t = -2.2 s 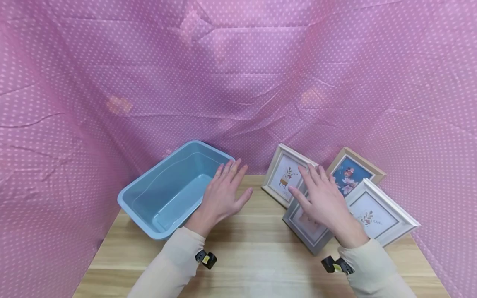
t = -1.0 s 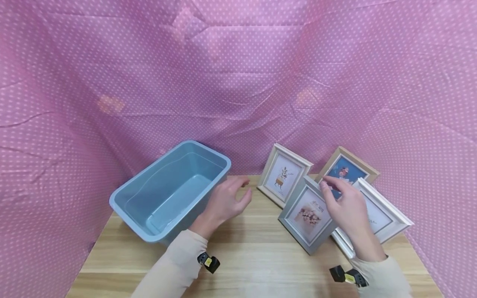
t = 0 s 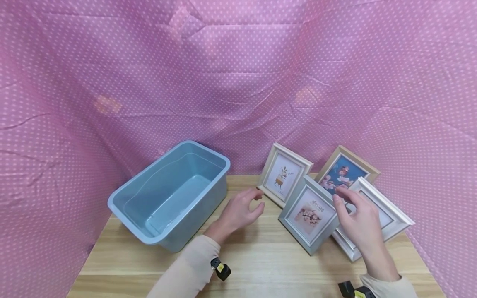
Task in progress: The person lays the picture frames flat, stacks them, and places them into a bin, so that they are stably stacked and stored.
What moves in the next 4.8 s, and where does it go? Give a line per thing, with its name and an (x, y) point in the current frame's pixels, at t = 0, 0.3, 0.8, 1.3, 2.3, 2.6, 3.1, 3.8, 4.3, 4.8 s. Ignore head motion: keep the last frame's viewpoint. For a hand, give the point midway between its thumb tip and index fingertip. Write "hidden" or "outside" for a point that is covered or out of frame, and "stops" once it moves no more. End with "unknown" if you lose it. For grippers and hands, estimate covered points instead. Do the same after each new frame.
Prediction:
left hand: (260, 199) (262, 202) (265, 205) (269, 211) (276, 215) stops
right hand: (332, 193) (334, 194) (341, 200) (343, 205) (341, 209) stops

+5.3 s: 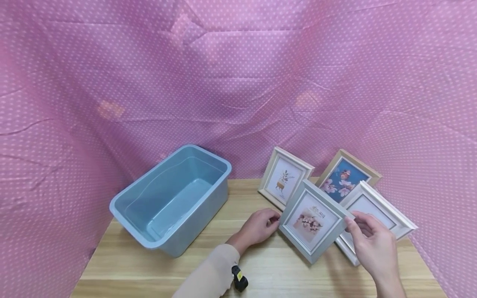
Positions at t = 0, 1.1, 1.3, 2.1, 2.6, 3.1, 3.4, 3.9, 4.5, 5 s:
gray picture frame with pink flower print: (311, 221) (306, 221) (304, 221) (299, 220) (293, 219) (290, 218) (287, 218) (284, 218) (281, 220) (279, 220)
left hand: (277, 220) (271, 221) (269, 221) (264, 221) (259, 221) (257, 223) (253, 221) (251, 218) stops
right hand: (344, 216) (340, 214) (339, 212) (332, 209) (324, 205) (321, 204) (318, 201) (316, 200) (312, 200) (309, 200)

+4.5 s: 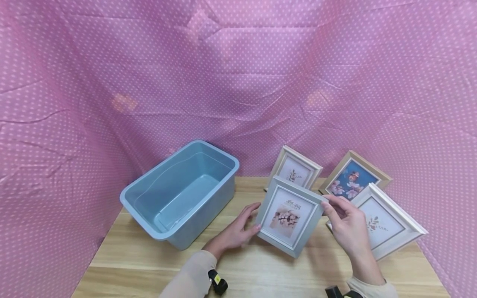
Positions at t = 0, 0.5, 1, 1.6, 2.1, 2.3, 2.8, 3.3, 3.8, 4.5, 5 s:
gray picture frame with pink flower print: (286, 217) (284, 216) (282, 217) (280, 216) (280, 217) (280, 217) (280, 219) stops
left hand: (257, 213) (256, 212) (256, 214) (254, 211) (254, 212) (254, 213) (253, 217) (253, 222) (250, 231) (247, 230) (245, 229)
right hand: (319, 199) (316, 199) (315, 199) (313, 200) (313, 200) (313, 200) (312, 201) (312, 201) (314, 201) (311, 203) (310, 205)

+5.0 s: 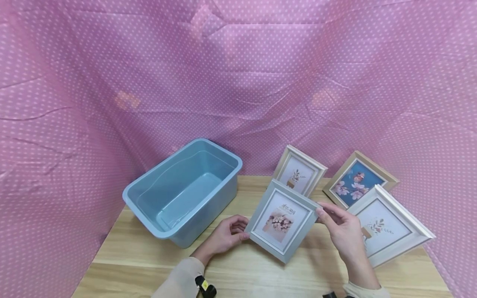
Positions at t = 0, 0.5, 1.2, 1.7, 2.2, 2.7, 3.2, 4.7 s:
left hand: (247, 229) (245, 226) (243, 224) (241, 222) (240, 220) (238, 218) (236, 217) (233, 210)
right hand: (314, 206) (316, 206) (317, 208) (316, 209) (318, 213) (317, 218) (316, 222) (312, 233)

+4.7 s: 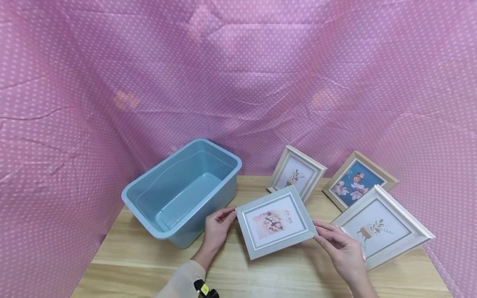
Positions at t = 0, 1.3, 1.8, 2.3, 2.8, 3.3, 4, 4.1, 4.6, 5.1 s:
gray picture frame with pink flower print: (274, 223) (274, 225) (273, 228) (273, 231) (271, 233) (270, 235) stops
right hand: (311, 234) (309, 243) (307, 248) (304, 252) (302, 254) stops

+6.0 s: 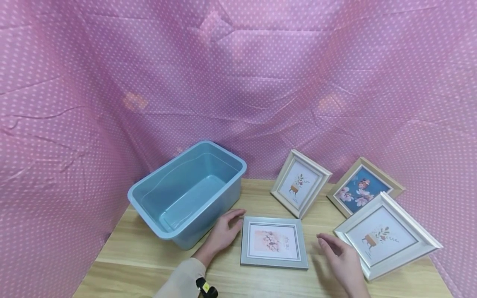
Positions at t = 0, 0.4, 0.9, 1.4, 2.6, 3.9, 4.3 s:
left hand: (240, 214) (242, 214) (243, 212) (245, 209) (252, 206) unknown
right hand: (316, 236) (318, 228) (320, 219) (323, 208) (328, 187) (319, 184) (325, 181)

